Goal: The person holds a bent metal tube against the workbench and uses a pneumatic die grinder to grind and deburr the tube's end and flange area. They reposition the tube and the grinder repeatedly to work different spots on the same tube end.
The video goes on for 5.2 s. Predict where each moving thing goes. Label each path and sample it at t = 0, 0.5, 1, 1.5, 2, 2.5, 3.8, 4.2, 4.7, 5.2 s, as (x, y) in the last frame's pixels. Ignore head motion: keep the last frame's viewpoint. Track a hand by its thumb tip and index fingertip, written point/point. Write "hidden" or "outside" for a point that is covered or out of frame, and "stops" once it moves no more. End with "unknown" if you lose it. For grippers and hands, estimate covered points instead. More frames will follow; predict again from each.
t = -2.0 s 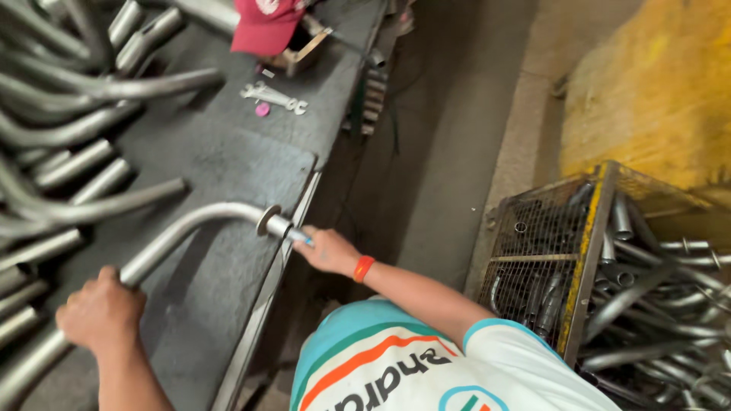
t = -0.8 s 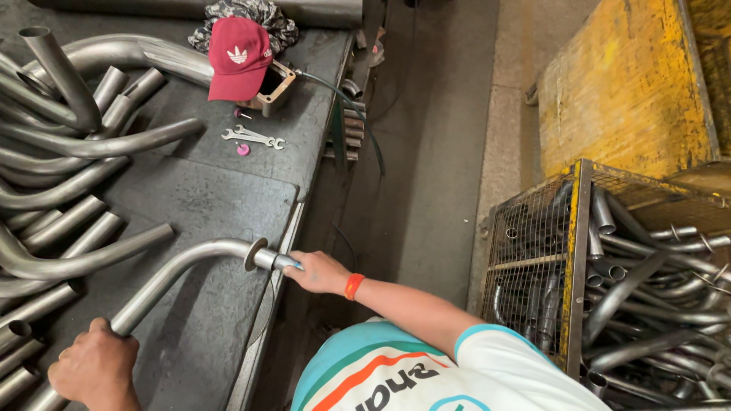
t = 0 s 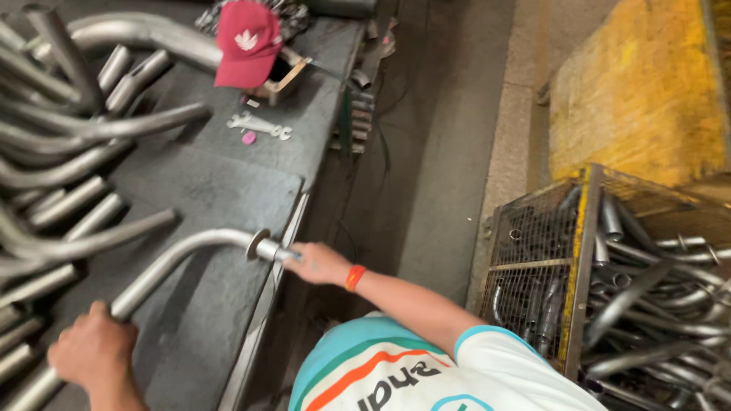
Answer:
left hand: (113, 326)/(105, 331) (119, 323)/(119, 321) (119, 321)/(118, 319) (119, 320)/(119, 318) (121, 323)/(119, 320) (120, 323)/(119, 318) (116, 328)/(106, 330) (119, 326)/(106, 328) (122, 325)/(104, 322) (124, 328)/(104, 322)
right hand: (284, 264)/(289, 257) (300, 261)/(298, 247) (294, 258)/(296, 247) (292, 260)/(294, 245) (291, 260)/(294, 240) (292, 260)/(294, 244) (287, 267)/(292, 252) (288, 270)/(295, 254) (285, 267)/(294, 250) (289, 264)/(292, 258)

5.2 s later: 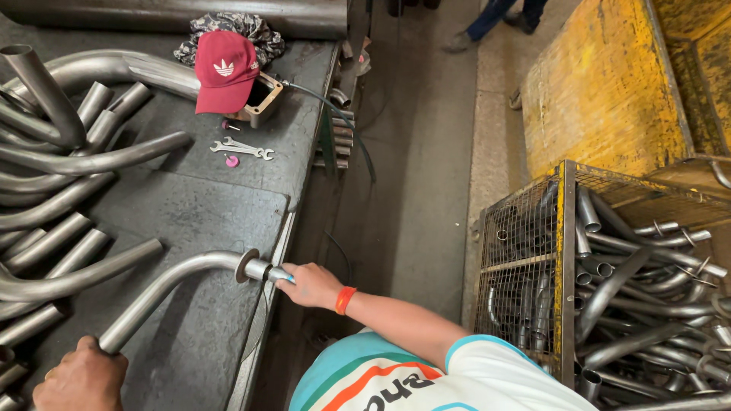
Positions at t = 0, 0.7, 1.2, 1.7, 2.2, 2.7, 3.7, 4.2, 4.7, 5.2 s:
left hand: (113, 363)/(92, 359) (102, 357)/(94, 360) (105, 358)/(94, 360) (104, 361)/(96, 364) (108, 358)/(96, 363) (107, 361)/(95, 356) (114, 355)/(93, 346) (110, 356)/(108, 357) (109, 355)/(112, 354) (111, 353)/(112, 348)

